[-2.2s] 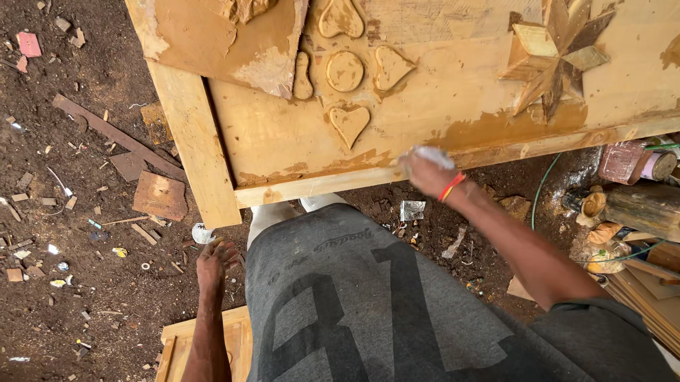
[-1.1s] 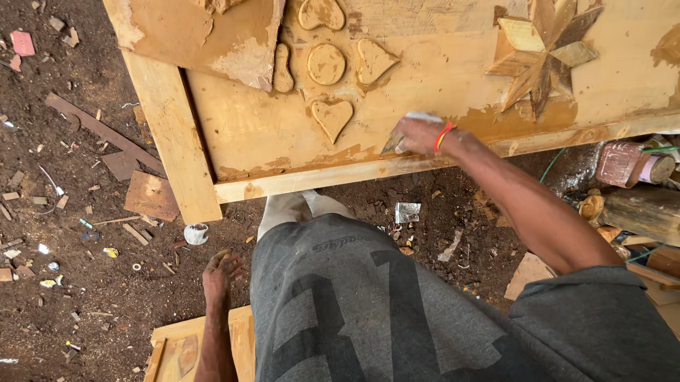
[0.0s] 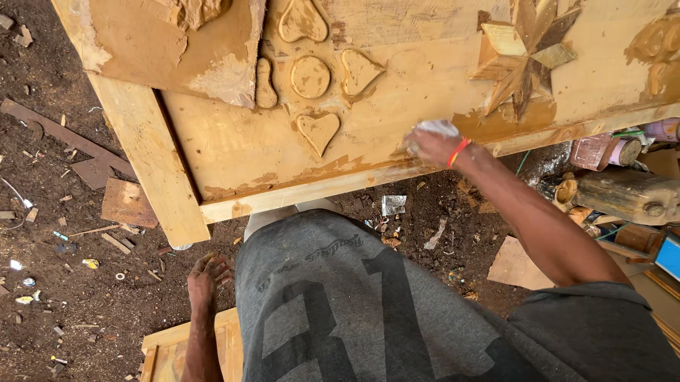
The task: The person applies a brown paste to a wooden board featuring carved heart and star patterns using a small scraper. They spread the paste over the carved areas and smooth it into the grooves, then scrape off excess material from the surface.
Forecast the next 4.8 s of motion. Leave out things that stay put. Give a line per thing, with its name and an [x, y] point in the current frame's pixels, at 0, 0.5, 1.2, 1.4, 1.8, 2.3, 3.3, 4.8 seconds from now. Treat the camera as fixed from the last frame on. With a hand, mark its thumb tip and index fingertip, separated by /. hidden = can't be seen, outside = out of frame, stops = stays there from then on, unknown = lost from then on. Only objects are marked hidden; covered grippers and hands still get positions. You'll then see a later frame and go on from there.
small metal putty scraper: [412, 143] [394, 150] [423, 149] [427, 139] [433, 141] [400, 168] [402, 145] [416, 143]
left hand: [210, 260]/[214, 252] [207, 256]/[212, 249] [210, 254]/[213, 248] [207, 253]/[211, 247] [212, 254]/[216, 248] [212, 256]/[216, 249] [212, 261]/[215, 254] [287, 269]/[287, 264]
right hand: [411, 151]/[405, 146] [414, 147]/[398, 140] [437, 146]/[427, 139] [437, 145]/[426, 138] [449, 148]/[436, 141] [413, 176]/[401, 164] [409, 143]/[406, 133] [433, 140]/[414, 136]

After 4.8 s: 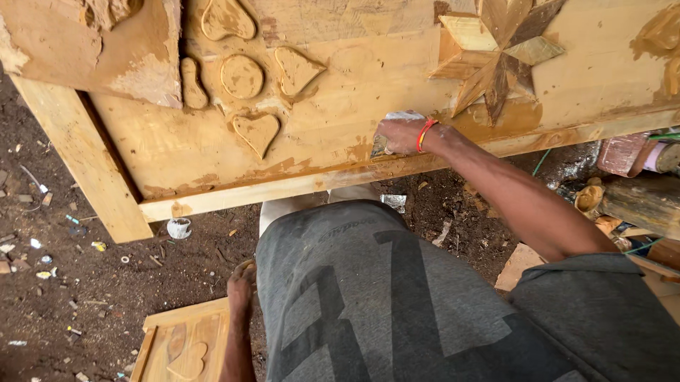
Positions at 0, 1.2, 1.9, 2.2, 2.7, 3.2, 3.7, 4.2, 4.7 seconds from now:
small metal putty scraper: [379, 145] [403, 140] [401, 135] [422, 129] [415, 135] [433, 128] [446, 146] [436, 135] [461, 124]
left hand: [249, 268]/[253, 262] [265, 256]/[266, 250] [270, 256]/[270, 250] [271, 257]/[272, 251] [273, 253]/[276, 247] [274, 254]/[276, 248] [275, 246]/[275, 240] [277, 251]/[279, 244] [277, 253]/[279, 246]
right hand: [396, 143]/[379, 137] [413, 144]/[400, 128] [412, 139]/[409, 127] [424, 137]/[419, 133] [433, 134]/[419, 127] [449, 133]/[439, 134] [457, 145]/[453, 146] [453, 138]/[448, 132] [477, 125]/[459, 122]

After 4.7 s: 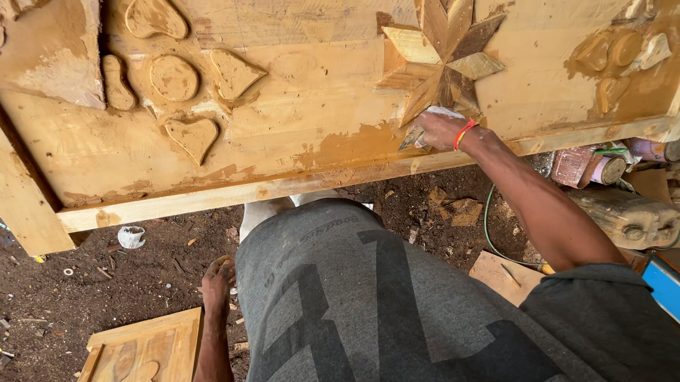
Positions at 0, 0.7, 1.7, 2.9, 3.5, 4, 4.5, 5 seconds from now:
small metal putty scraper: [411, 136] [420, 141] [380, 150] [301, 145] [227, 156] [159, 177] [131, 169] [114, 175]
left hand: [224, 264]/[227, 256] [223, 260]/[225, 254] [220, 263]/[223, 256] [212, 289]/[215, 281] [118, 280]/[127, 272] [110, 285]/[120, 278] [113, 292]/[122, 284] [116, 298]/[125, 289]
right hand: [426, 137]/[409, 133] [434, 141]/[432, 137] [388, 152]/[386, 146] [312, 158]/[307, 148] [228, 168]/[232, 148] [164, 186]/[167, 171] [133, 186]/[128, 160] [118, 189]/[118, 166]

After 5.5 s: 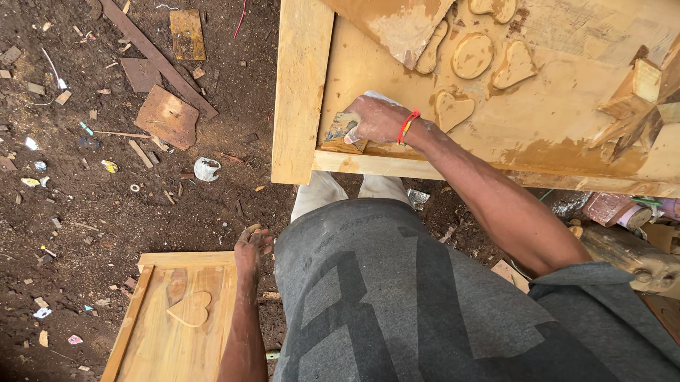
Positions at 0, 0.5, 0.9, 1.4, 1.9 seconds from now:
small metal putty scraper: [341, 127] [331, 131] [377, 113] [450, 145] [413, 142]
left hand: [256, 232]/[259, 225] [256, 230]/[258, 223] [255, 223]/[258, 217] [247, 243]/[250, 239] [261, 225]/[265, 221]
right hand: [347, 144]/[347, 127] [342, 140]/[347, 127] [380, 127]/[391, 115] [449, 157]/[445, 148] [420, 148]/[415, 137]

